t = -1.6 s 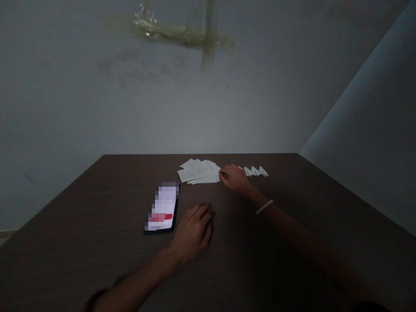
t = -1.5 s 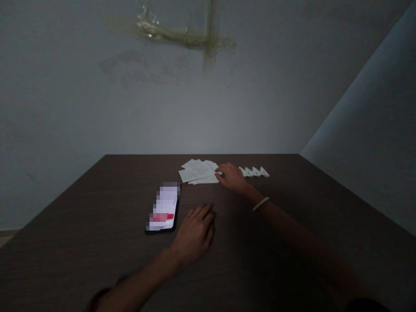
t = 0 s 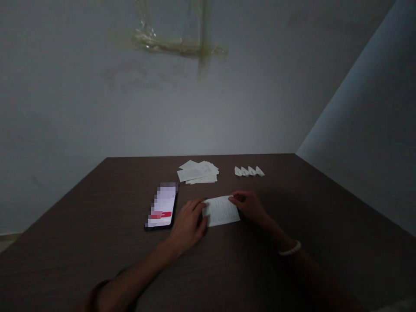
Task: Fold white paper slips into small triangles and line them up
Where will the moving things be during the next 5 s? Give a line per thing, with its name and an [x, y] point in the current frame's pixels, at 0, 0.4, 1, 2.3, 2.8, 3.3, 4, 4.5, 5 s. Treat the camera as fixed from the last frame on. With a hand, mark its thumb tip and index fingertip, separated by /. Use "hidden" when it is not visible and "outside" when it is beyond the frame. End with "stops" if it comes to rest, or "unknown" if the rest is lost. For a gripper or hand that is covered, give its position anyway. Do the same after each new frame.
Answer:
white paper slip: [222, 211] [223, 212] [223, 215] [222, 211] [220, 215] [226, 231] [228, 233] [228, 232] [229, 229]
left hand: [206, 218]/[209, 207] [210, 221]/[210, 199] [207, 219]/[214, 212] [210, 209]/[210, 208] [210, 206]/[210, 213] [215, 213]/[214, 220] [218, 216]/[216, 217] [217, 215]/[216, 219] [216, 227]/[224, 222]
right hand: [230, 198]/[230, 199] [233, 201]/[232, 200] [236, 211]/[235, 213] [226, 208]/[224, 210] [222, 214]/[221, 211] [223, 213]/[220, 207] [222, 214]/[220, 207] [222, 214]/[221, 207] [224, 209]/[223, 201]

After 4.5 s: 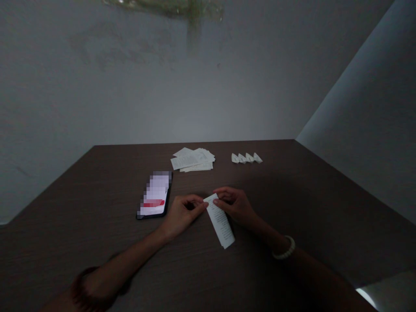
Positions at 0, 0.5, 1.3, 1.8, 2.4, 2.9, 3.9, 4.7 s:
white paper slip: [220, 221] [221, 218] [212, 201] [215, 213] [215, 219] stops
left hand: [208, 204]/[207, 208] [207, 216]/[215, 211] [209, 205]/[209, 208] [214, 209]/[213, 210] [207, 199]/[206, 201] [206, 199]/[206, 201] [206, 200]/[205, 198] [206, 200]/[205, 198]
right hand: [214, 203]/[213, 195] [216, 198]/[216, 190] [222, 191]/[218, 191] [216, 198]/[213, 194] [214, 203]/[211, 196] stops

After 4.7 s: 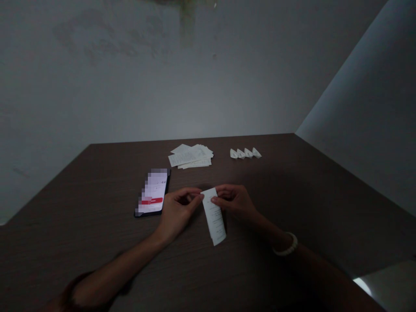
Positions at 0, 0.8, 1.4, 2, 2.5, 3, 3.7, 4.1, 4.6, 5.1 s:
white paper slip: [214, 216] [216, 220] [217, 219] [215, 219] [215, 220] [216, 221] [213, 212] [210, 207] [212, 202] [209, 199]
left hand: [204, 196]/[203, 194] [206, 197]/[206, 195] [209, 200]/[209, 201] [208, 200]/[208, 201] [209, 200]/[209, 202] [209, 200]/[209, 202] [209, 200]/[212, 201] [206, 197]/[208, 200] [209, 200]/[211, 202] [206, 198]/[208, 205]
right hand: [212, 202]/[210, 193] [215, 195]/[214, 199] [215, 193]/[215, 197] [215, 194]/[213, 197] [216, 196]/[213, 199] [214, 196]/[214, 200] [214, 195]/[214, 200] [214, 196]/[212, 201] [214, 195]/[213, 199] [213, 197]/[212, 202]

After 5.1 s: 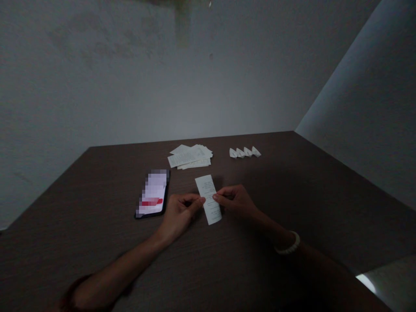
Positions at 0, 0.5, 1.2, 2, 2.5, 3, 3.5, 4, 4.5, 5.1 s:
white paper slip: [209, 199] [210, 196] [210, 193] [207, 186] [205, 186] [206, 184] [205, 188] [204, 188] [207, 203] [209, 195]
left hand: [206, 198]/[208, 205] [208, 201]/[208, 208] [211, 201]/[210, 207] [209, 199]/[209, 207] [208, 199]/[208, 209] [208, 200]/[205, 211] [206, 199]/[203, 213] [204, 195]/[201, 210] [199, 206]/[193, 211] [193, 217]/[205, 210]
right hand: [213, 197]/[212, 202] [214, 193]/[212, 197] [215, 195]/[214, 200] [213, 197]/[214, 201] [213, 198]/[211, 201] [213, 197]/[210, 200] [212, 199]/[209, 195] [213, 196]/[212, 189] [216, 213]/[210, 212] [217, 209]/[212, 203]

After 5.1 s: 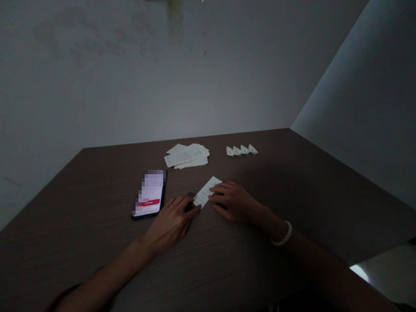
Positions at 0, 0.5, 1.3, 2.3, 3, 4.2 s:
left hand: [191, 216]/[202, 208] [189, 220]/[202, 209] [190, 223]/[202, 209] [191, 221]/[202, 210] [192, 222]/[202, 211] [192, 226]/[210, 218]
right hand: [215, 208]/[210, 201] [215, 208]/[209, 201] [218, 210]/[202, 207] [219, 198]/[212, 197] [221, 199]/[209, 199] [219, 187]/[218, 182]

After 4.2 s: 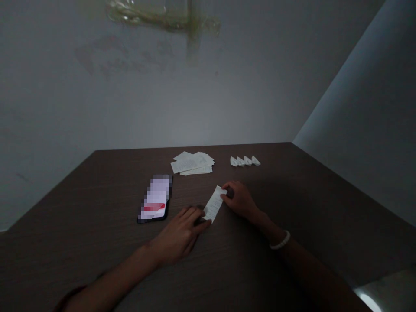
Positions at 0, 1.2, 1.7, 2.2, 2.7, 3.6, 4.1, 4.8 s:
white paper slip: [214, 204] [212, 203] [212, 206] [209, 211] [205, 199] [209, 212] [213, 220] [213, 211]
left hand: [197, 232]/[214, 224] [198, 214]/[197, 219] [197, 211]/[196, 219] [200, 207]/[202, 206] [199, 201]/[197, 203] [196, 206]/[199, 204] [200, 209]/[207, 210] [202, 208]/[203, 211]
right hand: [223, 195]/[223, 190] [222, 189]/[221, 187] [222, 197]/[222, 181] [218, 203]/[218, 180] [215, 200]/[217, 201] [220, 202]/[218, 202] [213, 216]/[209, 212] [214, 207]/[215, 205]

